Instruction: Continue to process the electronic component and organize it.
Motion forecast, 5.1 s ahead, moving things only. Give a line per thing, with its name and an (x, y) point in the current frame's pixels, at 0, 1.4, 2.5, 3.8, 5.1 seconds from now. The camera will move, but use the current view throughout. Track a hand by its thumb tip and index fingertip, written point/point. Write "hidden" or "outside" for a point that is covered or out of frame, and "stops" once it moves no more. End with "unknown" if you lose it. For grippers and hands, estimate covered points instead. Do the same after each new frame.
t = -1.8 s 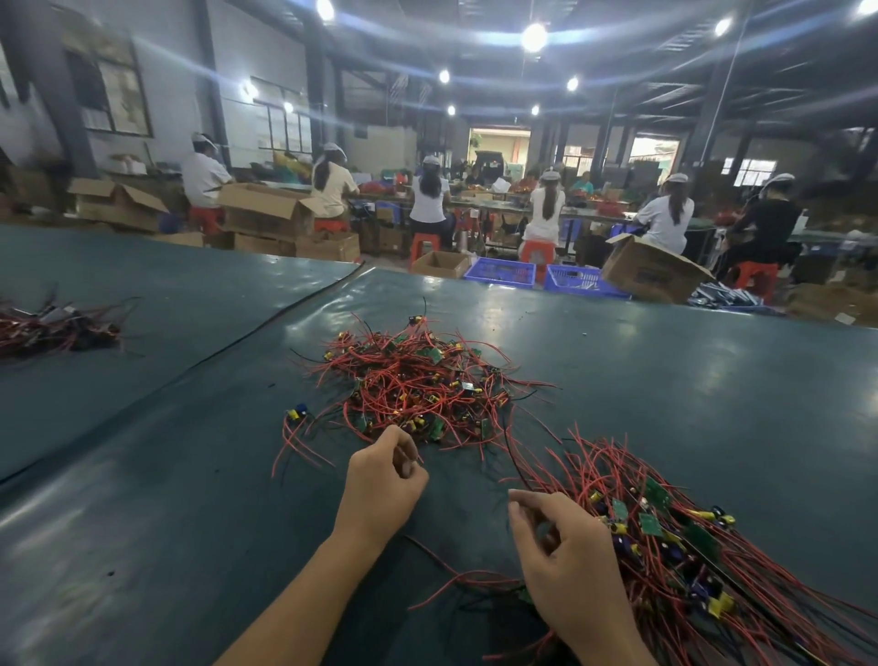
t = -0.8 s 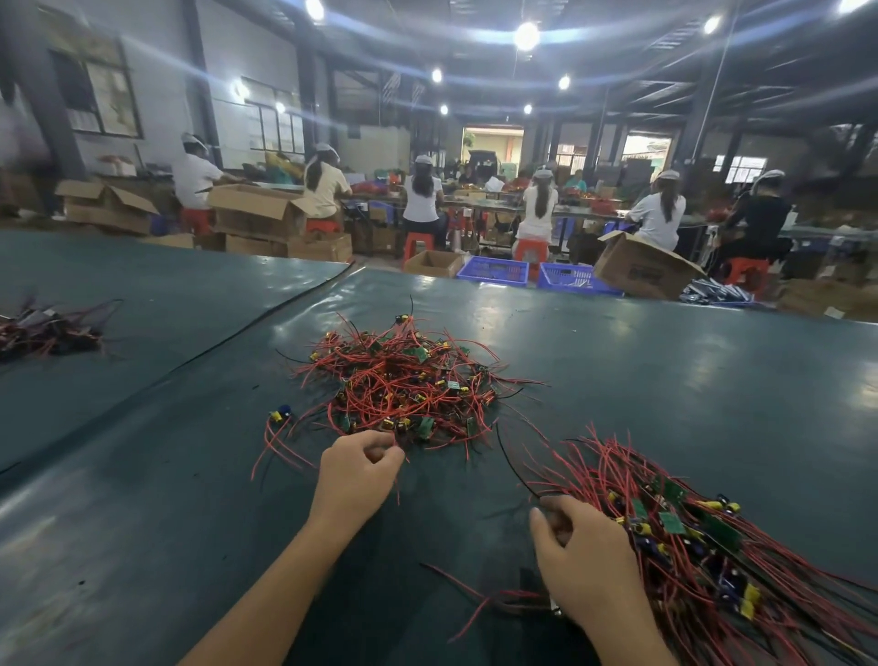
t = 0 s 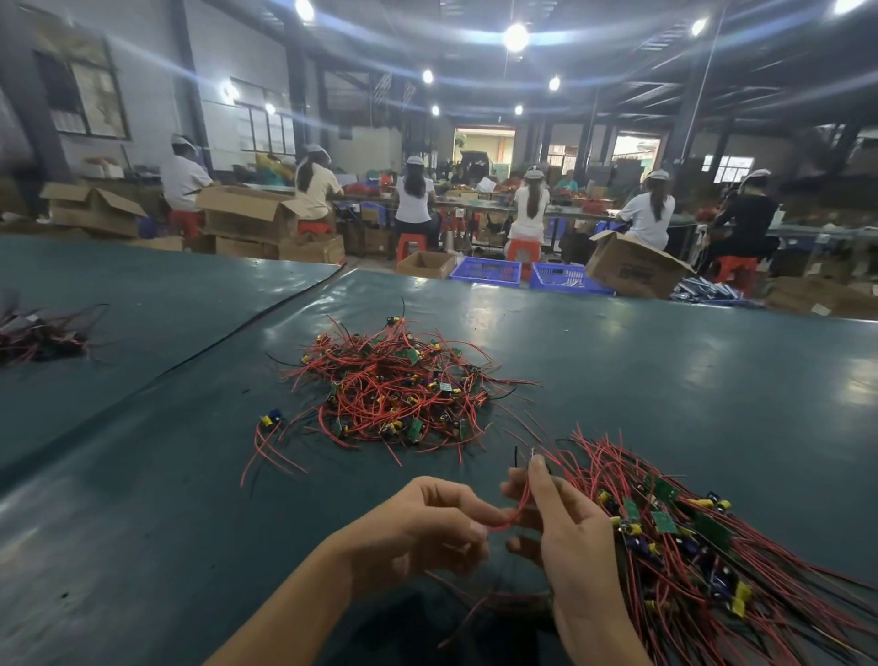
small circuit board with red and black wires: (480, 529) (460, 440) (496, 485) (494, 497) (483, 489)
left hand: (487, 543)/(499, 534) (440, 436)/(434, 436) (504, 486)/(506, 482) (520, 488)/(519, 532) (503, 503)/(490, 525)
right hand: (530, 462)/(500, 476) (567, 456)/(509, 438) (505, 470)/(489, 471) (512, 463)/(499, 476) (510, 472)/(480, 493)

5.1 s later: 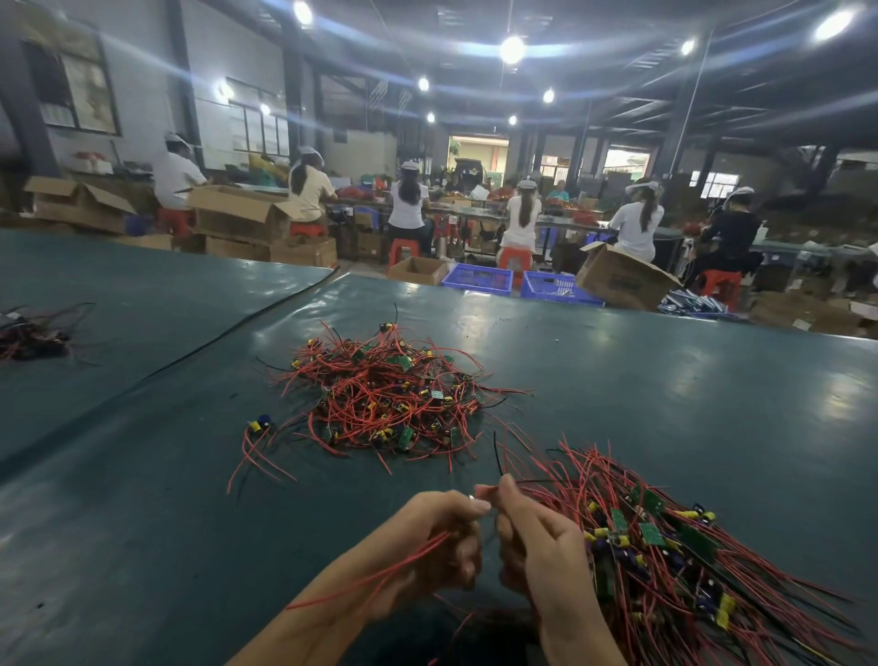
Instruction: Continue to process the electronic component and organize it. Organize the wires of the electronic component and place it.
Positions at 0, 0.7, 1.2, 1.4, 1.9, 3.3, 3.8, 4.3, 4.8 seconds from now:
small circuit board with red and black wires: (475, 500) (466, 488) (438, 467) (440, 470) (462, 499) (490, 478) (606, 470) hidden hidden
left hand: (494, 514)/(481, 537) (505, 481)/(505, 522) (463, 472)/(454, 515) (467, 481)/(455, 519) (497, 501)/(483, 538) (498, 507)/(504, 452) (398, 475)/(397, 432) (399, 482)/(402, 442) (392, 468)/(377, 406)
right hand: (502, 483)/(471, 504) (505, 480)/(482, 515) (541, 473)/(516, 488) (562, 469)/(532, 486) (504, 478)/(472, 482) (483, 489)/(488, 464) (603, 476)/(606, 443) (479, 507)/(513, 450) (462, 523)/(487, 465)

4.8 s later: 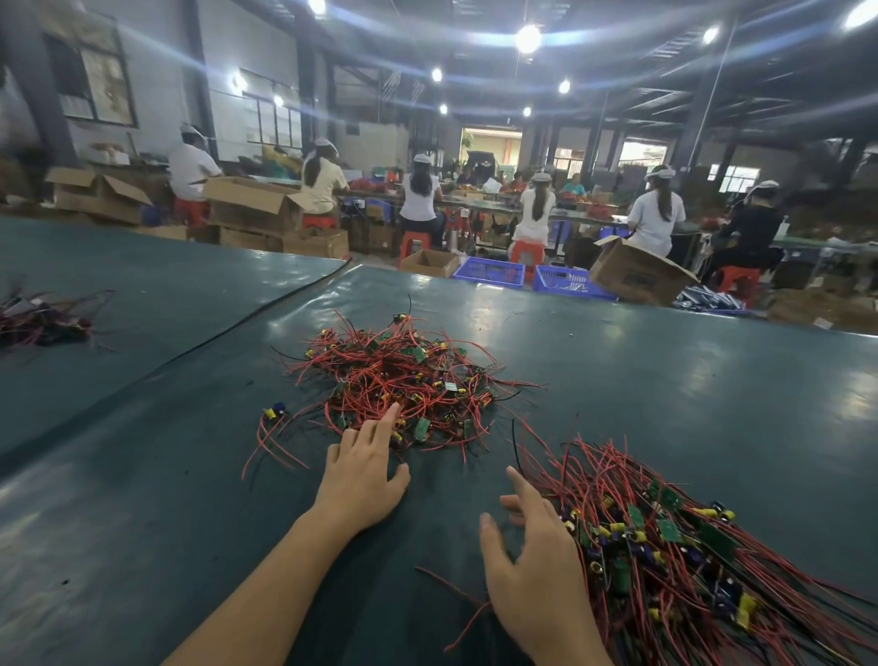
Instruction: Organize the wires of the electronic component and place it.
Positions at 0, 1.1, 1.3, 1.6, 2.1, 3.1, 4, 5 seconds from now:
small circuit board with red and black wires: hidden (397, 445) (398, 442) (475, 478) (495, 498) (497, 510) (469, 488) (458, 459)
left hand: (406, 457)/(390, 396) (416, 441)/(411, 445) (423, 433)/(414, 437) (497, 488)/(487, 461) (498, 507)/(503, 480) (497, 477)/(491, 531) (488, 468)/(485, 529) (489, 458)/(491, 461)
right hand: (477, 514)/(503, 456) (478, 514)/(500, 466) (479, 513)/(498, 465) (492, 490)/(479, 465) (508, 485)/(495, 498) (523, 478)/(509, 493) (564, 465)/(545, 476) (565, 467)/(540, 462)

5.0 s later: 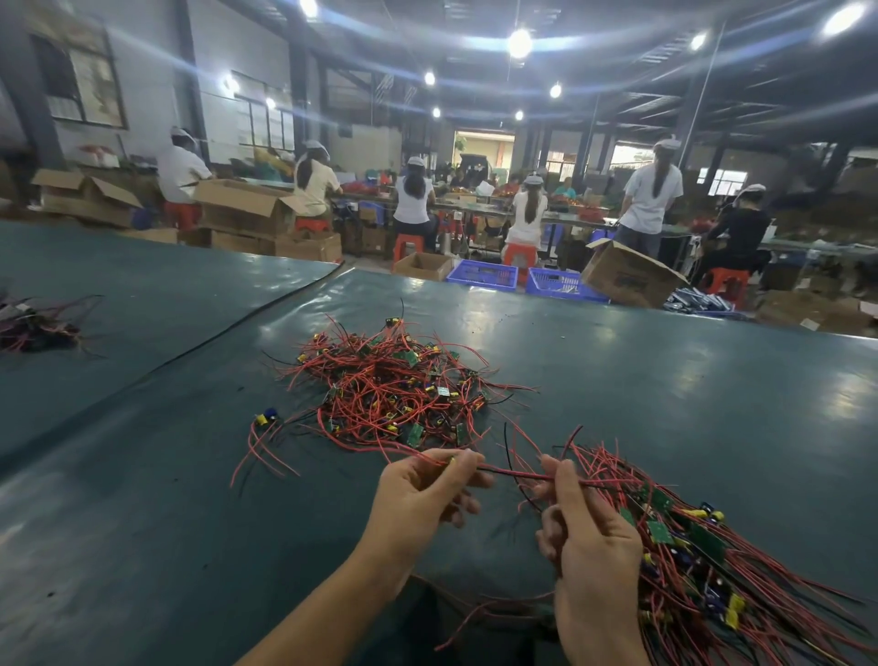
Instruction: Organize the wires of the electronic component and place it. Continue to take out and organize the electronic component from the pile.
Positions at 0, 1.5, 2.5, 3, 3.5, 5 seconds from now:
small circuit board with red and black wires: (450, 464) (491, 484) (490, 492) (463, 452) (463, 461) (556, 523)
wired circuit board with blue and yellow parts: (266, 416) (266, 416) (266, 416) (266, 416) (266, 416) (290, 415)
left hand: (481, 463)/(483, 466) (508, 477)/(514, 527) (503, 484)/(497, 525) (468, 450)/(476, 466) (456, 436)/(465, 491) (307, 458)/(308, 440)
right hand: (556, 472)/(532, 467) (519, 476)/(502, 473) (571, 464)/(556, 462) (624, 463)/(561, 461) (606, 466)/(528, 461) (514, 501)/(524, 471)

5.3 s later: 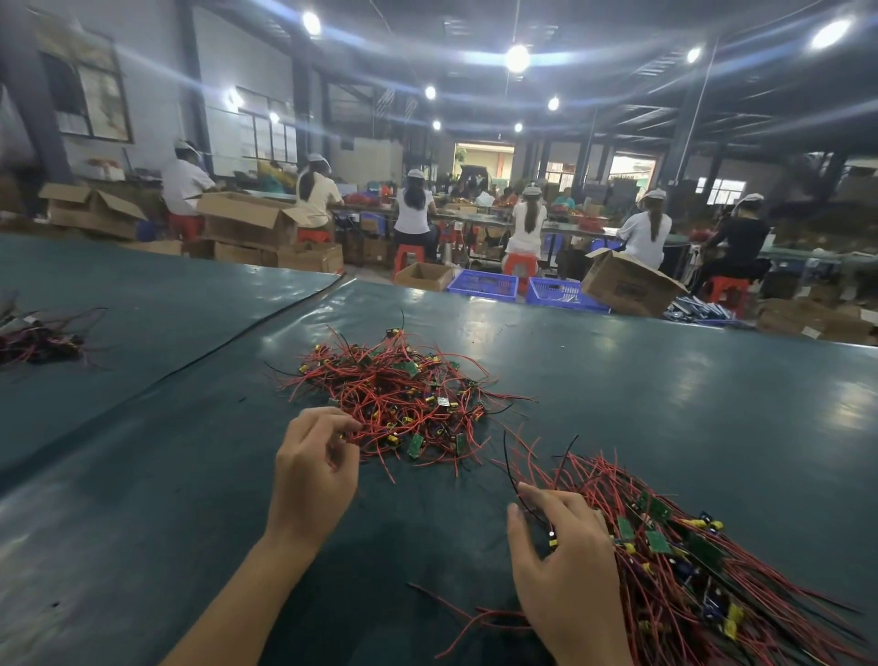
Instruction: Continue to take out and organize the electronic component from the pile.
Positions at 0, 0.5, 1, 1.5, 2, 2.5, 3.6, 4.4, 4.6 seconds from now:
wired circuit board with blue and yellow parts: (335, 464) (478, 588) (483, 503) (474, 490) (496, 517) (488, 499) (493, 516) (487, 487) (456, 458)
left hand: (343, 440)/(359, 431) (502, 553)/(527, 549) (479, 522)/(493, 485) (472, 484)/(480, 507) (471, 513)/(503, 504) (465, 474)/(484, 501) (510, 500)/(507, 544) (484, 475)/(485, 505) (457, 453)/(466, 488)
right hand: (506, 512)/(512, 487) (480, 541)/(473, 546) (539, 483)/(512, 474) (513, 501)/(519, 468) (515, 492)/(494, 515) (529, 487)/(510, 497) (595, 479)/(566, 487) (600, 473)/(571, 478) (646, 478)/(558, 462)

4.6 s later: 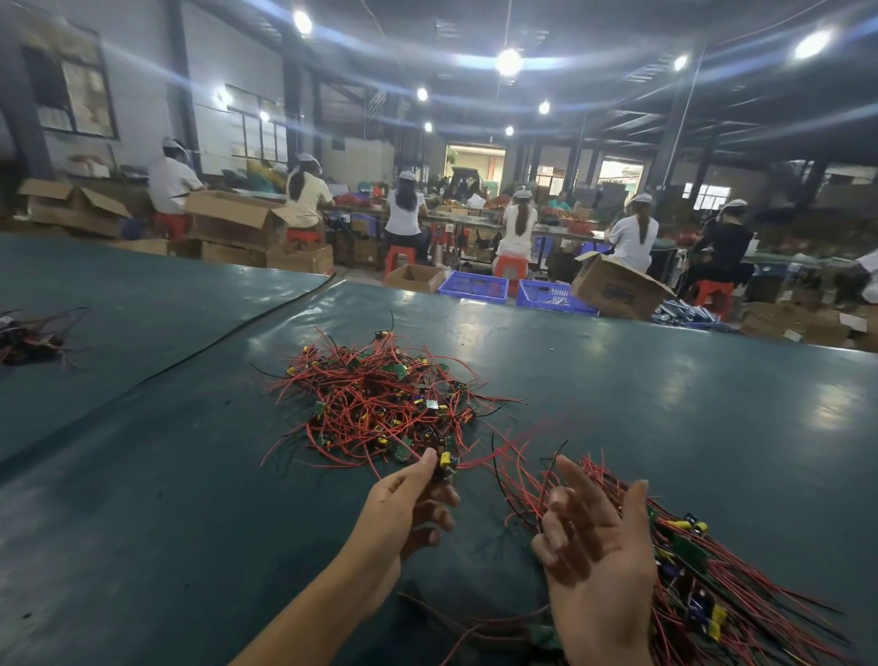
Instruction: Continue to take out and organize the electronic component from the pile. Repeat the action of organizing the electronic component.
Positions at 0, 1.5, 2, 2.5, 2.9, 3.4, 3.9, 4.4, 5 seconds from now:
wired circuit board with blue and yellow parts: (443, 461) (459, 486) (480, 503) (480, 502) (548, 488) (529, 515) (511, 555) hidden hidden
left hand: (444, 456)/(454, 491) (472, 474)/(469, 528) (494, 505)/(478, 554) (503, 525)/(489, 527) (452, 509)/(458, 480) (435, 503)/(423, 463) (426, 483)/(422, 455) (436, 490)/(431, 449) (401, 470)/(394, 457)
right hand: (631, 481)/(545, 464) (563, 478)/(538, 481) (578, 484)/(551, 489) (485, 497)/(465, 515) (530, 487)/(518, 501) (516, 505)/(521, 520) (514, 512)/(518, 499) (493, 516)/(489, 511) (491, 518)/(486, 517)

